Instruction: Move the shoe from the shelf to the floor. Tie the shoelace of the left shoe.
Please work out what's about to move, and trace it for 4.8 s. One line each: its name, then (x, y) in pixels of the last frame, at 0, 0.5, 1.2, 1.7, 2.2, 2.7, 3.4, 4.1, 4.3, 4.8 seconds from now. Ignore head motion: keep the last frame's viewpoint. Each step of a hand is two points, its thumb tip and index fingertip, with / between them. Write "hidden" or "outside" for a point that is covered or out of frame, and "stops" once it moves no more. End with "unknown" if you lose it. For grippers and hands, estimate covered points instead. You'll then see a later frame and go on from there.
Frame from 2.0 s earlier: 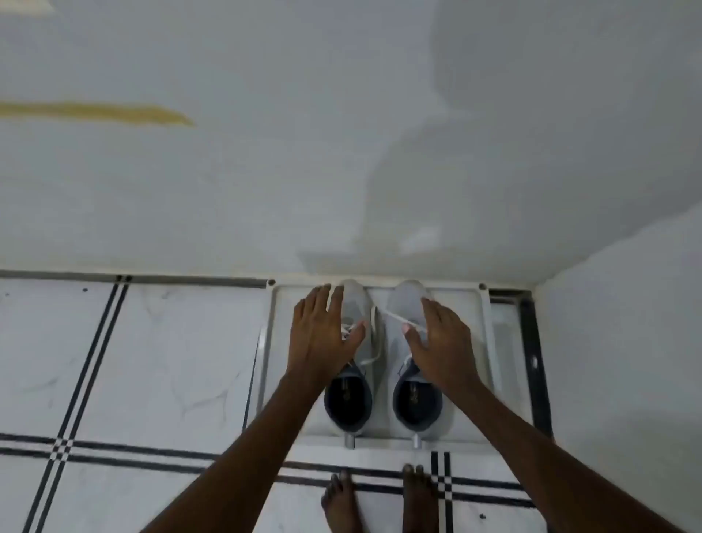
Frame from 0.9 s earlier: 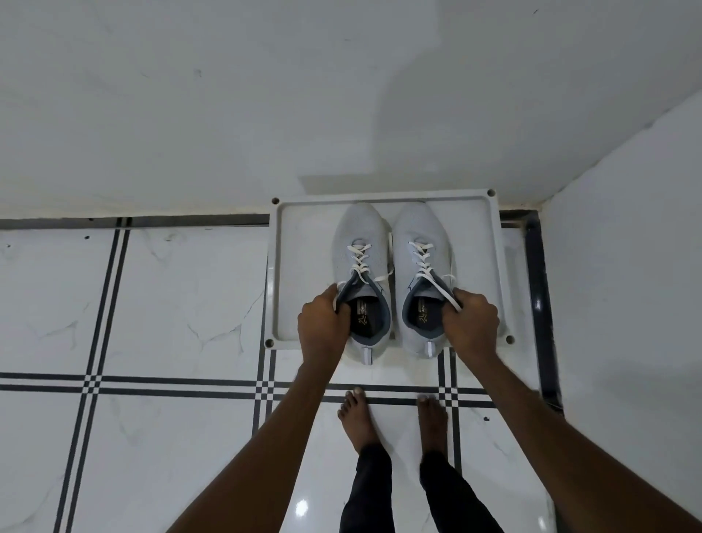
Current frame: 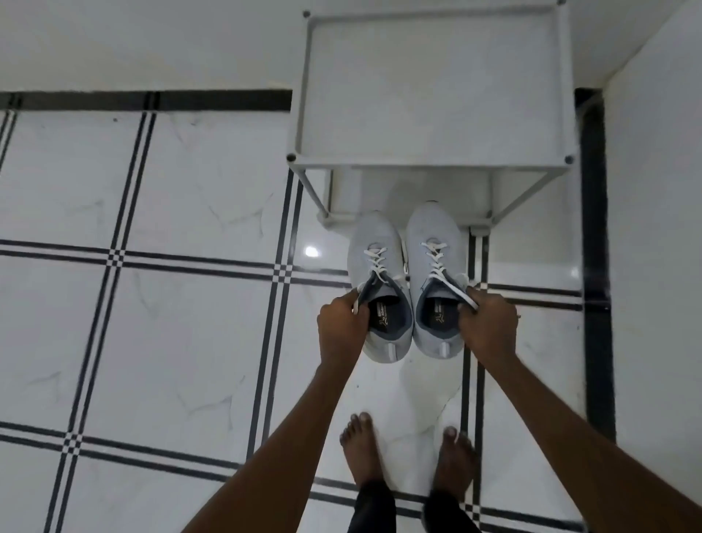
grey sneaker with white laces: (380, 286) (367, 291) (331, 284) (331, 288) (330, 290) (326, 296) stops
grey sneaker with white laces: (437, 281) (405, 287) (398, 285) stops
left hand: (361, 300)/(365, 294) (355, 301)/(356, 295) (327, 296)/(323, 293) (302, 273)/(292, 279) (318, 276)/(324, 276) (304, 280)/(312, 282) (314, 268)/(316, 276) (297, 287)/(300, 288) (302, 292)/(294, 292) (316, 293)/(319, 289)
right hand: (467, 307)/(464, 296) (424, 306)/(424, 300) (352, 288)/(347, 286) (351, 266)/(358, 271) (342, 275)/(339, 277) (350, 278)/(346, 277) (328, 274)/(323, 278) (367, 257)/(365, 264) (357, 272)/(364, 263) (336, 283)/(332, 284)

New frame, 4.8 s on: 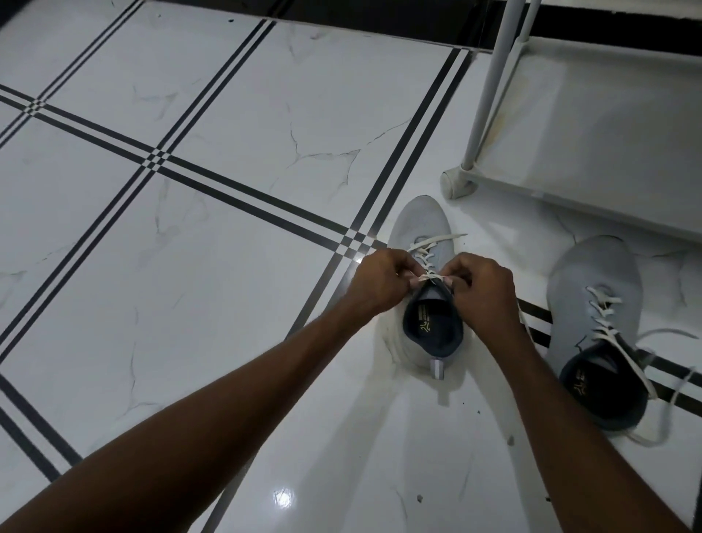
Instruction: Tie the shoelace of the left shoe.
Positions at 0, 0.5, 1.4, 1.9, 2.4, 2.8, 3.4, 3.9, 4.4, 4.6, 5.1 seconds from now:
grey sneaker with white laces: (428, 284) (438, 288) (441, 299) (442, 297) (440, 296) (439, 296) (445, 291) (444, 291) (438, 293) stops
left hand: (411, 282)/(417, 277) (427, 289)/(422, 286) (404, 263)/(411, 264) (435, 260)/(448, 254) (442, 263)/(450, 272) (444, 268)/(449, 275) (434, 273)/(434, 270) (409, 287)/(411, 286) (427, 254)/(427, 264) (432, 259)/(429, 264) (411, 290)/(408, 293)
right hand: (452, 280)/(444, 279) (459, 284)/(454, 286) (472, 282)/(469, 288) (453, 261)/(445, 257) (448, 263)/(445, 254) (453, 277)/(457, 266) (460, 269)/(445, 265) (488, 281)/(487, 282) (478, 253)/(470, 265) (469, 251)/(471, 262) (458, 278)/(464, 277)

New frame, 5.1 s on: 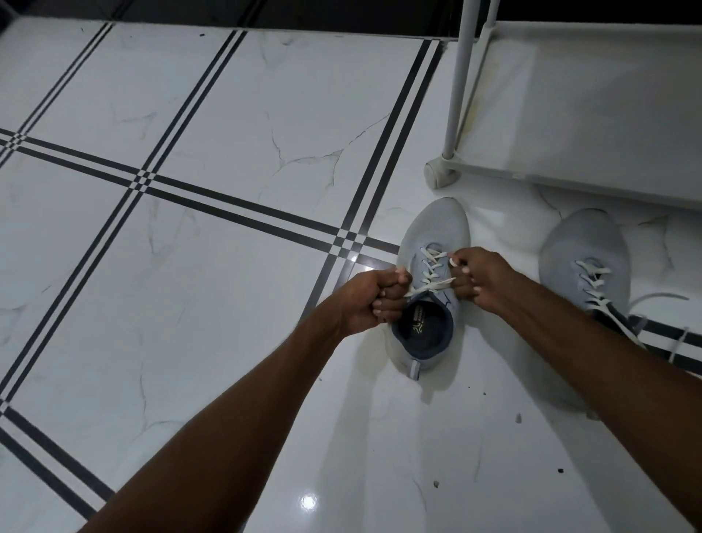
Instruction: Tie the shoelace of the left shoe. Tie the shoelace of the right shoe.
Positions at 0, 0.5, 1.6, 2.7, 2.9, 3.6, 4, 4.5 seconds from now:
grey sneaker with white laces: (429, 286) (425, 286) (468, 281) stops
grey sneaker with white laces: (590, 299) (590, 299) (626, 312) (628, 315) (625, 314) (616, 316) (601, 320) (622, 314)
left hand: (407, 282)/(404, 285) (383, 261)/(375, 257) (611, 309)/(620, 308) (621, 312)/(626, 309) (535, 254)/(532, 276) (574, 314)/(562, 311) (547, 309)/(542, 303) (578, 279)/(561, 270)
right hand: (452, 266)/(457, 264) (468, 244)/(470, 258) (640, 343)/(642, 338) (643, 312)/(647, 317) (663, 319)/(666, 325) (636, 324)/(635, 331) (650, 338)/(640, 335) (666, 283)/(639, 278)

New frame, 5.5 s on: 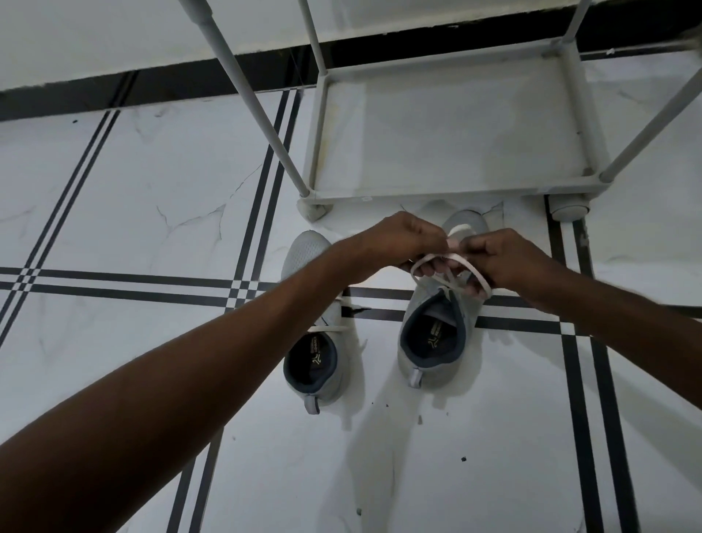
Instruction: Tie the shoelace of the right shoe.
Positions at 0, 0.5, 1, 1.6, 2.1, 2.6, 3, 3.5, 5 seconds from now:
grey sneaker with white laces: (443, 297) (443, 294) (446, 296) (446, 294) (443, 299) (439, 307) stops
left hand: (457, 245)/(452, 263) (441, 247)/(443, 245) (356, 264)/(363, 272) (422, 283)/(427, 279) (395, 303)/(406, 299) (392, 330)/(393, 325) (392, 300)/(393, 303) (424, 265)/(427, 276) (436, 281)/(442, 285)
right hand: (453, 255)/(444, 262) (444, 259)/(432, 269) (506, 241)/(512, 258) (464, 294)/(458, 289) (502, 304)/(492, 304) (515, 310)/(497, 308) (479, 320)/(483, 324) (441, 294)/(431, 285) (445, 293)/(426, 271)

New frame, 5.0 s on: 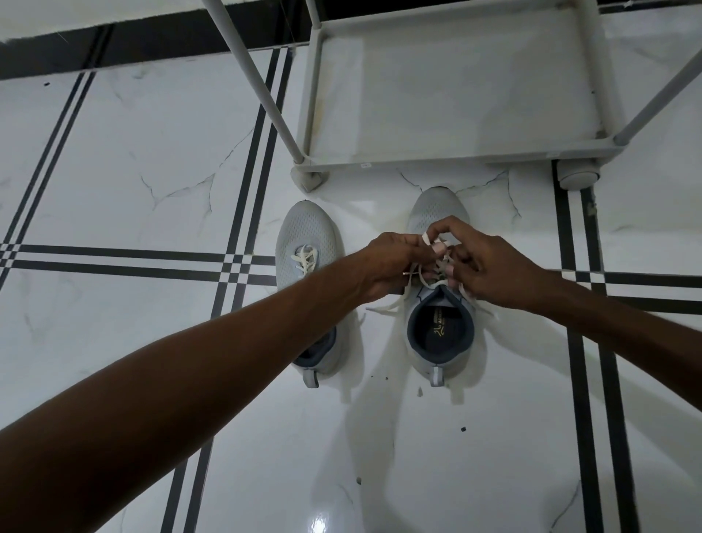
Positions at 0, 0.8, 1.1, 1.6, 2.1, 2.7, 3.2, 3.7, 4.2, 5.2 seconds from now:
left hand: (440, 252)/(445, 256) (432, 263)/(434, 264) (444, 255)/(447, 252) (440, 258)/(442, 252) (438, 260)/(442, 259) (405, 299)/(407, 298) (429, 264)/(428, 259) (422, 272)/(424, 279) (413, 295)/(417, 297) (401, 273)/(405, 271)
right hand: (449, 264)/(430, 241) (455, 262)/(445, 256) (452, 266)/(438, 270) (467, 254)/(446, 255) (448, 266)/(431, 273) (486, 268)/(479, 268) (458, 233)/(449, 241) (448, 244)/(442, 257) (445, 245)/(439, 256) (442, 286)/(462, 279)

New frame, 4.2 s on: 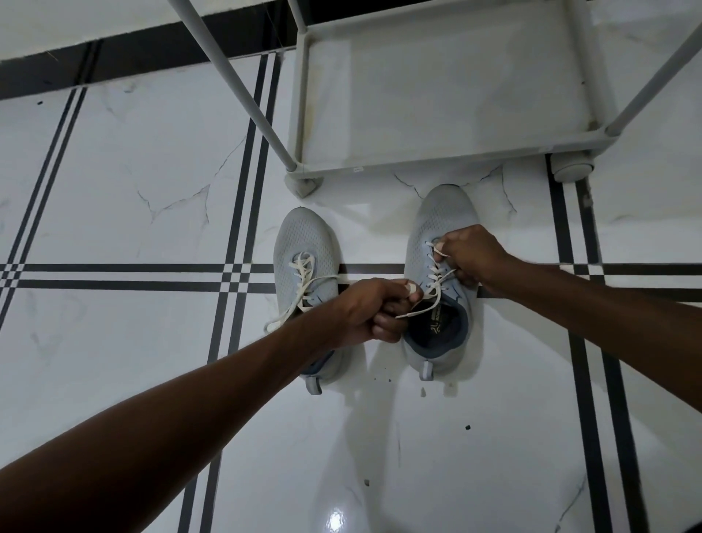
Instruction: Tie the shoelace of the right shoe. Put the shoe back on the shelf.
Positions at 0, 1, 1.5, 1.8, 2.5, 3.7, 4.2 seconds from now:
grey sneaker with white laces: (441, 278) (438, 280) (413, 283) (388, 290) (135, 98) outside outside
left hand: (409, 297)/(413, 300) (396, 276)/(401, 273) (301, 334)/(293, 317) (311, 334)/(303, 311) unknown
right hand: (439, 245)/(435, 257) (438, 287)/(458, 278) (418, 322)/(430, 277) (404, 326)/(411, 277) unknown

